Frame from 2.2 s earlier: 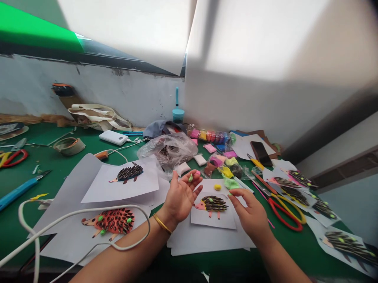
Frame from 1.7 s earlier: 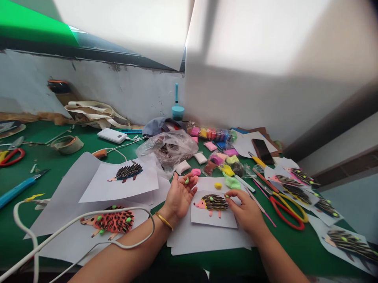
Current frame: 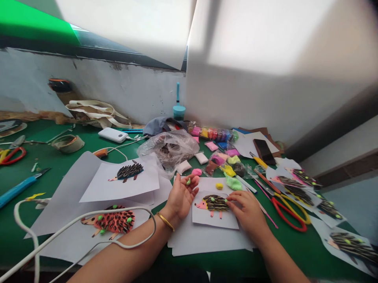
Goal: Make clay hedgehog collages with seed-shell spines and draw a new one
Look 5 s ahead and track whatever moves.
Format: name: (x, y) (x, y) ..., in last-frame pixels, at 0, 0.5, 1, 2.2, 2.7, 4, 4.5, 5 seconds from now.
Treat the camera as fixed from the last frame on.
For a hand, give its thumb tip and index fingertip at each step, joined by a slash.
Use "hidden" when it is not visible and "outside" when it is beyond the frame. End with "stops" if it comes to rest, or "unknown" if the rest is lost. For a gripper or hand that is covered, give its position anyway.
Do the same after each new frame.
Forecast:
left hand: (179, 173)/(194, 174) (179, 173)/(194, 175) (179, 173)/(193, 174) (180, 173)/(194, 174) (180, 173)/(194, 174) (182, 173)/(193, 175) (194, 180)/(195, 175) (216, 199)/(215, 187)
right hand: (228, 201)/(227, 200) (228, 201)/(225, 199) (229, 201)/(228, 200) (226, 201)/(224, 199) (228, 200)/(224, 199) (227, 201)/(225, 198) (228, 200)/(225, 198) (223, 209)/(218, 200)

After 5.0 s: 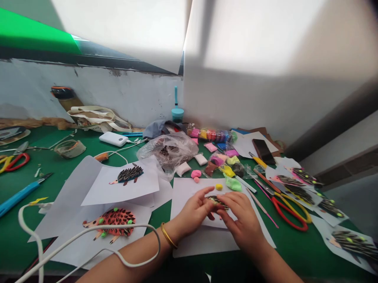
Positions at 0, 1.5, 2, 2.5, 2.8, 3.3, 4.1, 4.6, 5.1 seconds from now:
right hand: (222, 210)/(217, 201) outside/(178, 239) outside/(180, 229) (198, 277)/(185, 215) (200, 269)/(191, 212) (216, 220)/(217, 193) (225, 221)/(216, 215) (221, 224)/(217, 220) (221, 225)/(219, 219)

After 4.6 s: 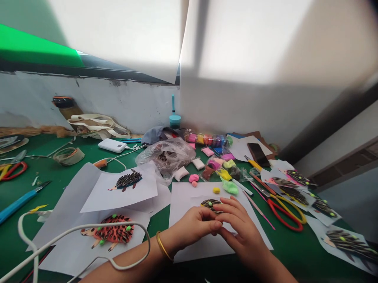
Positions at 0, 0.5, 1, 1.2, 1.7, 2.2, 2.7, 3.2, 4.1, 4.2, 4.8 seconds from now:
small green clay piece: hidden hidden (217, 221) (214, 221) (213, 222) (212, 223) (211, 224) (210, 205) stops
small green clay ball: hidden hidden hidden hidden hidden hidden hidden (231, 217) (231, 213) (229, 212) (209, 224)
left hand: (224, 226)/(221, 231) (222, 225)/(220, 233) (219, 226)/(218, 231) (220, 227)/(218, 231) (221, 225)/(218, 229) (221, 226)/(218, 231) (220, 227)/(218, 230) (215, 219)/(220, 214) (207, 204)/(210, 206) (207, 204)/(210, 206) (201, 195)/(204, 192)
right hand: (219, 227)/(215, 223) (219, 228)/(216, 221) (217, 227)/(212, 217) (219, 225)/(215, 223) (220, 225)/(215, 222) (221, 226)/(215, 225) (223, 228)/(216, 228) (235, 219)/(227, 212) (230, 214)/(230, 218) (229, 214)/(227, 211) (210, 226)/(202, 220)

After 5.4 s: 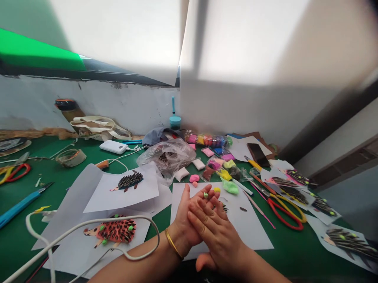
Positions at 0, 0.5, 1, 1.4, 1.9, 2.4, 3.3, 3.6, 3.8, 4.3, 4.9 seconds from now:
small green clay piece: (206, 195) (199, 190) (198, 190) (201, 192) (197, 190) (201, 193) (198, 191) (198, 192) (201, 194) stops
small green clay ball: (200, 218) (192, 215) (189, 220) (189, 217) (190, 213) hidden hidden hidden (191, 216) hidden hidden
right hand: (197, 275)/(190, 214) (201, 281)/(191, 218) outside/(183, 231) (198, 279)/(188, 220) (197, 265)/(189, 214) outside/(187, 225) outside/(186, 235) (198, 282)/(187, 230) (199, 271)/(190, 219) (198, 278)/(191, 228) (198, 262)/(190, 229)

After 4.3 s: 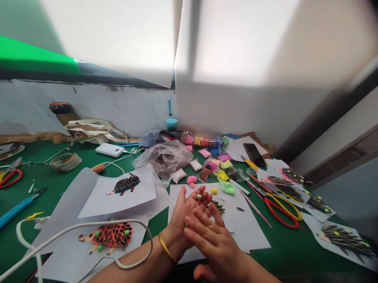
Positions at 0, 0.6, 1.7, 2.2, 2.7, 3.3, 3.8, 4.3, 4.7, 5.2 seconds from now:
small green clay piece: (199, 197) (199, 198) (179, 188) stops
left hand: (186, 186)/(202, 187) (186, 187)/(202, 189) (171, 181)/(183, 181) (173, 182)/(183, 183) (173, 183)/(184, 183) (173, 182)/(184, 183) (173, 183)/(184, 184) (174, 182)/(184, 183) (174, 183)/(184, 184) (178, 184)/(184, 183)
right hand: (195, 282)/(187, 231) (195, 265)/(186, 231) (234, 209)/(230, 204) (222, 212)/(221, 210) (220, 210)/(218, 208) (220, 210)/(217, 209) (221, 211)/(219, 211) (219, 210)/(218, 211) stops

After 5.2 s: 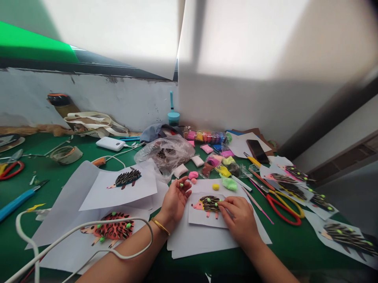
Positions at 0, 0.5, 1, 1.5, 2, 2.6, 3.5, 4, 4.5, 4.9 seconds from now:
green clay in plastic wrapper: (229, 184) (229, 184) (229, 183) (217, 193) (217, 195) (216, 196) (216, 196) (231, 180) stops
small yellow clay lump: (216, 186) (216, 186) (216, 186) (216, 186) (216, 186) (216, 186) (216, 186) (216, 186) (215, 185) (208, 196)
left hand: (179, 179)/(185, 177) (188, 181)/(190, 188) (194, 185)/(196, 185) (208, 185)/(208, 181) (208, 194)/(212, 190) (212, 196)/(207, 185) (210, 192)/(210, 191) (197, 181)/(199, 179) (206, 189)/(203, 183) (214, 196)/(212, 199)
right hand: (222, 207)/(218, 204) (228, 202)/(224, 200) (230, 186)/(229, 176) (220, 198)/(216, 187) (217, 200)/(214, 188) (217, 200)/(213, 186) (215, 199)/(211, 190) (232, 180)/(231, 172) (216, 187)/(215, 186) (214, 200)/(210, 204)

